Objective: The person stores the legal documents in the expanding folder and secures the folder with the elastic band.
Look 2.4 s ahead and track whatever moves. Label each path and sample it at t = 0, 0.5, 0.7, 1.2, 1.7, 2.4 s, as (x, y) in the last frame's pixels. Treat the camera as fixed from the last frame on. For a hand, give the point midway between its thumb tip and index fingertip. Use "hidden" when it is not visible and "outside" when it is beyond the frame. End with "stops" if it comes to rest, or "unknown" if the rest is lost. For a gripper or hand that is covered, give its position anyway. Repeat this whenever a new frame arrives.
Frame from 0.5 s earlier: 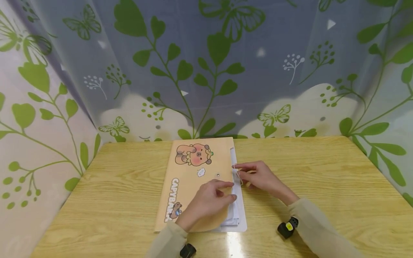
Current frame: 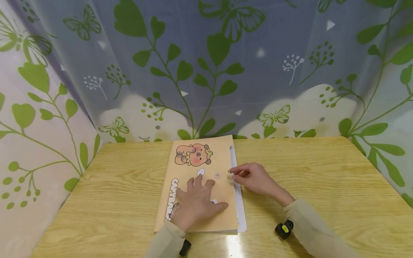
white elastic band: (231, 174) (224, 178) (222, 178) (219, 178) (216, 175) (215, 176)
left hand: (221, 190) (211, 190) stops
right hand: (230, 173) (224, 173) (223, 174) (220, 174) (216, 173) (215, 174)

